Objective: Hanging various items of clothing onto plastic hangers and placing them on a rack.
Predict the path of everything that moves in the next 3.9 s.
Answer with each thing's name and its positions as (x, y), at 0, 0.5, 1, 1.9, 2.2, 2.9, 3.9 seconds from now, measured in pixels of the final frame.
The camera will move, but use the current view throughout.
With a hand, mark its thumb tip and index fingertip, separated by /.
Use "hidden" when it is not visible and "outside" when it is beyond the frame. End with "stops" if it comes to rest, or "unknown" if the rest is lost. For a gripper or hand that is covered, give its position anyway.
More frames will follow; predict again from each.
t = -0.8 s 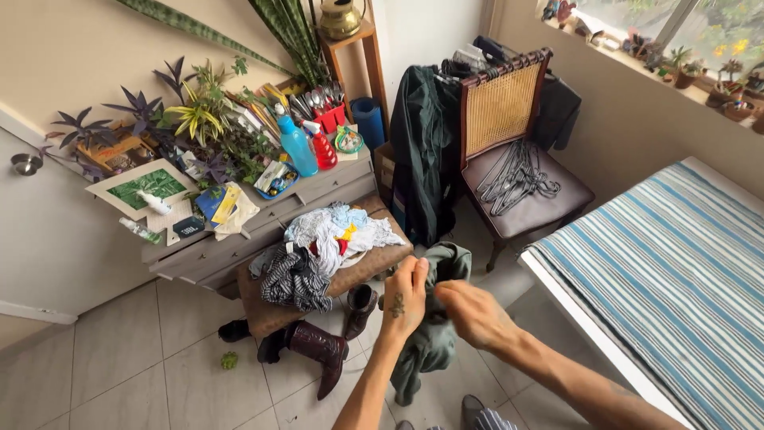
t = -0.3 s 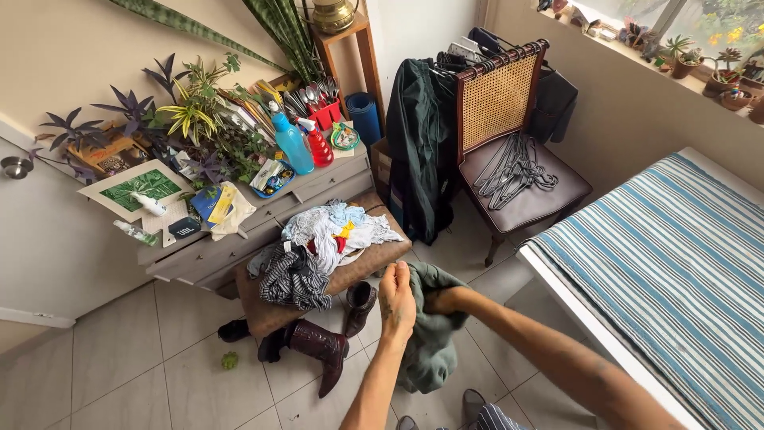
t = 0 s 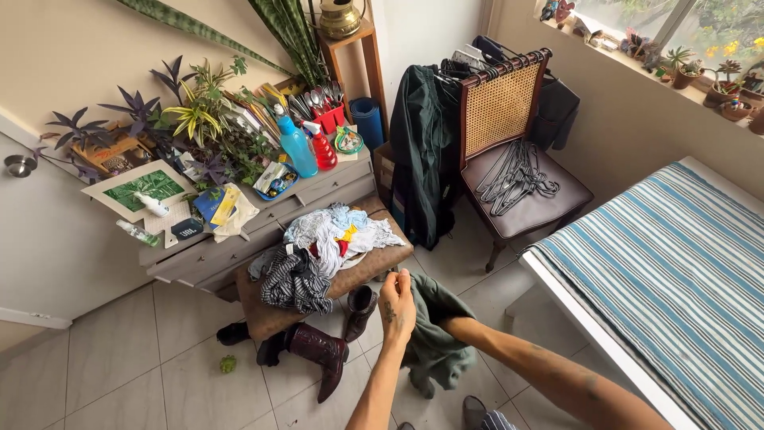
dark green drawstring pants: (434, 334) (435, 313) (432, 314) (439, 336) (431, 318) (426, 315) (436, 256)
left hand: (405, 269)/(407, 286) (404, 254)/(405, 284) (407, 254)/(411, 249) (422, 265)/(421, 286) (413, 261)/(417, 282) (421, 251)/(425, 260) (427, 250)/(422, 231)
right hand: (433, 327)/(429, 325) (476, 259)/(457, 245) (452, 314)/(450, 305) (426, 312)/(426, 316) (436, 289)/(434, 296) (497, 224)/(500, 245) (467, 270)/(466, 226)

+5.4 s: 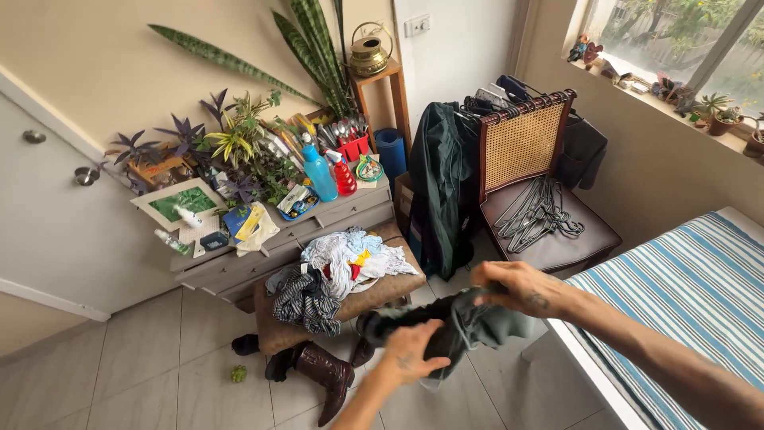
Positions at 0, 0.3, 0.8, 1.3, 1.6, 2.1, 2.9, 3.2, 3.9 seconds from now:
dark green drawstring pants: (454, 325) (475, 328) (445, 349) (434, 345) (449, 341) (452, 338) (460, 341) (450, 291) (463, 223)
left hand: (442, 362)/(434, 320) (436, 355)/(425, 327) (434, 307)/(431, 302) (431, 293)/(430, 292) (430, 295)/(431, 291) (458, 299)/(453, 290) (465, 308)/(459, 295) (449, 271)/(448, 264) (412, 214)/(413, 212)
right hand: (481, 306)/(480, 290) (479, 288)/(479, 274) (475, 317)/(467, 302) (481, 340)/(480, 336) (485, 306)/(488, 293) (482, 320)/(470, 308) (468, 296)/(464, 293) (471, 268)/(457, 247) (517, 253)/(529, 247)

